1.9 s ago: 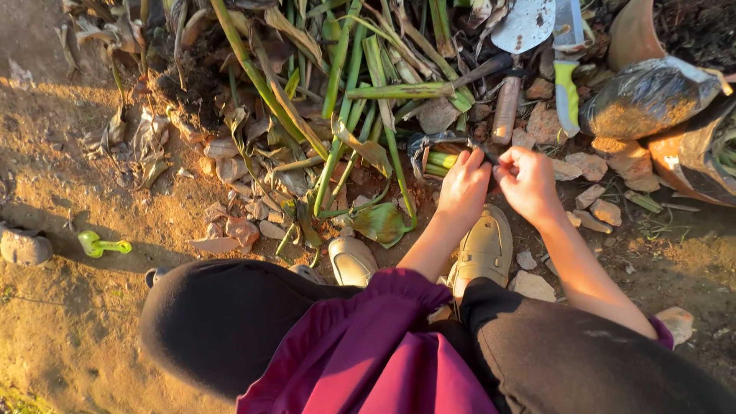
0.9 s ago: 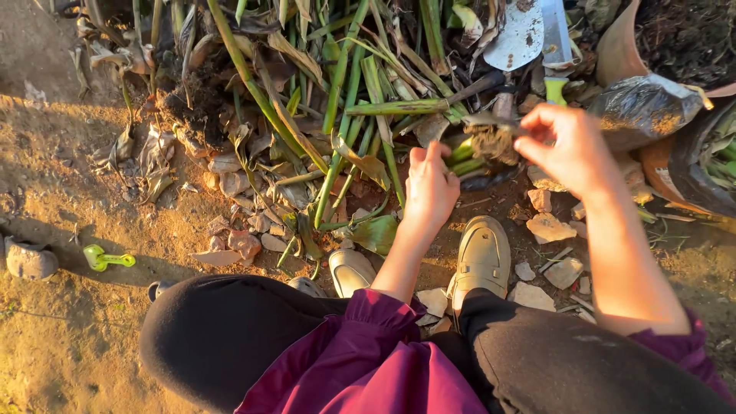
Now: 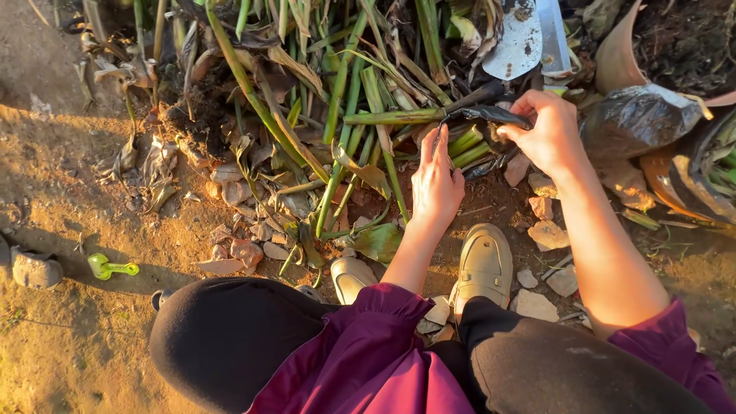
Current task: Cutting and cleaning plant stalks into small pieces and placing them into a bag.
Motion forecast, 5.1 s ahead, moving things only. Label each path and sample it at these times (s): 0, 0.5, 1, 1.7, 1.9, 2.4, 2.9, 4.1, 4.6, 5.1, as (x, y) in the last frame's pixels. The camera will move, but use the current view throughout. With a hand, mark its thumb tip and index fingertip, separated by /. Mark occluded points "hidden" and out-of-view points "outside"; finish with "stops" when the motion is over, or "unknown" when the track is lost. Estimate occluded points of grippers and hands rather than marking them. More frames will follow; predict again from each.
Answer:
black plastic bag with stalk pieces: (478, 140) (482, 146) (481, 142) (478, 140) (475, 140) (477, 138) (477, 138) (473, 140) (459, 152) (401, 193)
dark brown stalk: (478, 95) (478, 95) (478, 95) (478, 95) (478, 95) (478, 95) (478, 95) (478, 95) (478, 95) (457, 115)
left hand: (455, 171)/(441, 124) (456, 165)/(431, 153) (453, 166)/(440, 163) (449, 167)/(441, 160) (448, 167)/(441, 159) (448, 163)/(441, 154) (448, 164)/(441, 154) (451, 169)/(444, 165) (429, 176)/(420, 177) (366, 206)/(358, 201)
right hand: (500, 129)/(516, 113) (518, 136)/(532, 126) (531, 118)/(534, 119) (511, 145)/(533, 129) (513, 145)/(538, 128) (513, 144)/(534, 127) (507, 140)/(522, 132) (522, 143)/(533, 135) (516, 152)/(532, 124) (479, 118)/(471, 107)

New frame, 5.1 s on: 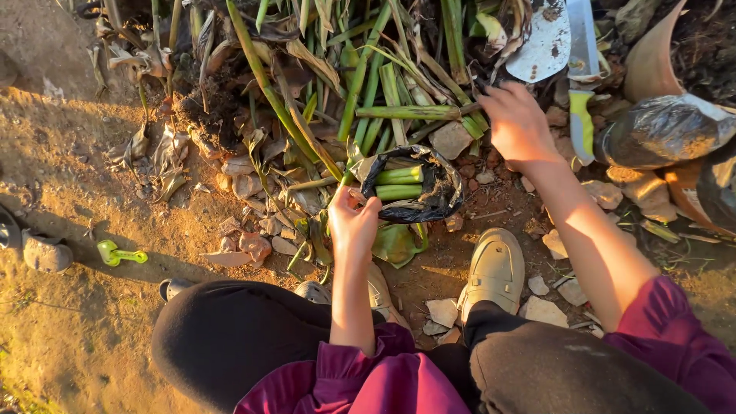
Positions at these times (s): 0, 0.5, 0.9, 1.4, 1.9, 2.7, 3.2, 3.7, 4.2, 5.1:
black plastic bag with stalk pieces: (411, 185) (343, 143) (326, 139) (470, 141) (456, 151) (454, 148) (452, 149) (453, 151) (458, 148) (391, 141)
dark brown stalk: (474, 107) (488, 42) (481, 58) (492, 77) stops
dry brown leaf strip: hidden hidden hidden hidden (443, 140) (419, 136) (425, 126) (439, 124) (417, 126) (366, 132)
left hand: (375, 198)/(366, 192) (315, 184)/(304, 190) (312, 186)/(301, 191) (431, 173)/(420, 170) (437, 168)/(421, 157) (433, 153)/(426, 145) (431, 151)/(425, 136) (435, 154)/(431, 131) (438, 148)/(430, 131) (335, 164)/(342, 126)
right hand: (495, 110)/(487, 98) (534, 74)/(531, 64) (486, 108)/(494, 94) (547, 76)/(540, 58) (467, 169)/(464, 157) (466, 147)/(471, 139) (462, 144)/(461, 144) (444, 155)/(440, 146) (462, 132)/(466, 132) (502, 121)/(504, 113)

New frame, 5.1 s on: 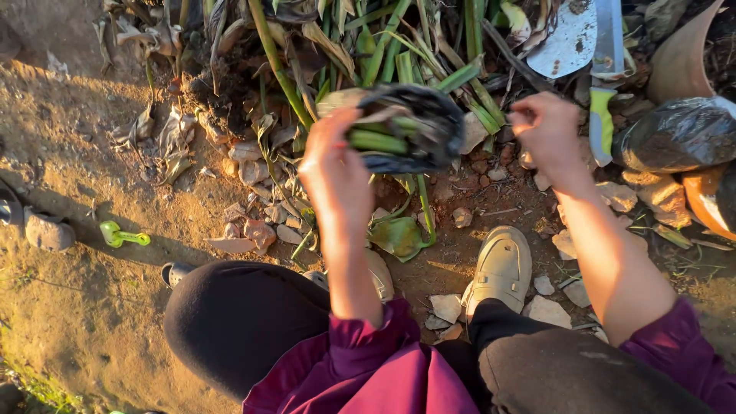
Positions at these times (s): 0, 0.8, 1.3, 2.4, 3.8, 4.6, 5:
black plastic bag with stalk pieces: (403, 129) (297, 113) (309, 122) (320, 118) (501, 187) (499, 204) (499, 204)
thick green stalk: (455, 78) (432, 96) (452, 136) (440, 146) (444, 124) stops
dry brown leaf strip: (377, 118) (278, 107) (288, 116) (293, 111) hidden hidden hidden
green stalk stub with pale base: hidden hidden hidden hidden (561, 113) (573, 185) (675, 132)
wilted stalk with dry leaf: hidden hidden hidden hidden (592, 42) (511, 188) (435, 132)
left hand: (344, 150)/(354, 111) (259, 165)/(235, 134) (274, 168)/(257, 138) (287, 162)/(270, 135) (468, 178)/(446, 154) (486, 176)/(509, 165) (397, 144)/(404, 150)
right hand: (512, 117)/(514, 109) (468, 104)/(471, 86) (459, 86)/(463, 73) (444, 106)/(442, 95) (574, 110)/(578, 96) (578, 177)/(563, 167) (684, 126)/(682, 113)

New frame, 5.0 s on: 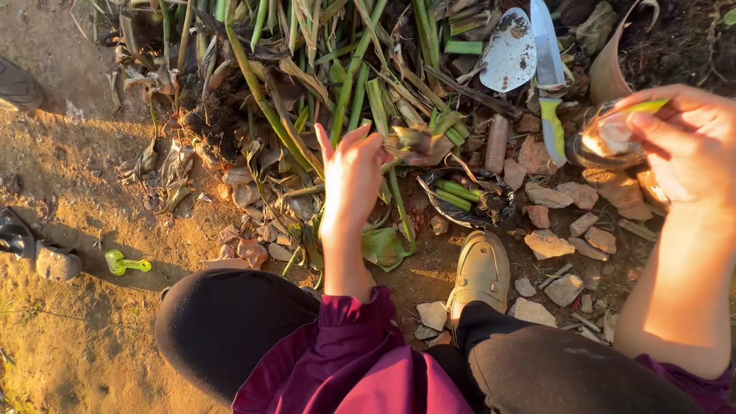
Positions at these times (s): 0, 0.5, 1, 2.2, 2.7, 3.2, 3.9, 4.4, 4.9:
green stalk stub with pale base: (621, 124) (491, 175) (454, 191) (461, 186) (464, 181) hidden hidden hidden hidden
wilted stalk with dry leaf: (416, 144) (390, 87) stops
short green stalk piece: (463, 47) (463, 47) (463, 47) (463, 47) (462, 117) (460, 183) hidden hidden hidden
left hand: (377, 153)/(384, 158) (429, 173)/(406, 165) (437, 193)/(430, 182) (451, 189)/(427, 177) (445, 186)/(447, 178) (439, 194)/(425, 178) (429, 197)/(435, 175) (426, 197)/(432, 174) (426, 198)/(427, 176)
right hand: (628, 118)/(624, 107) (501, 175)/(502, 166) (461, 207)/(462, 199) (508, 91)/(511, 86) (470, 60)/(460, 39) (465, 193)/(469, 180) (443, 205)/(445, 201) (439, 193)/(445, 189) (453, 167)/(456, 168)

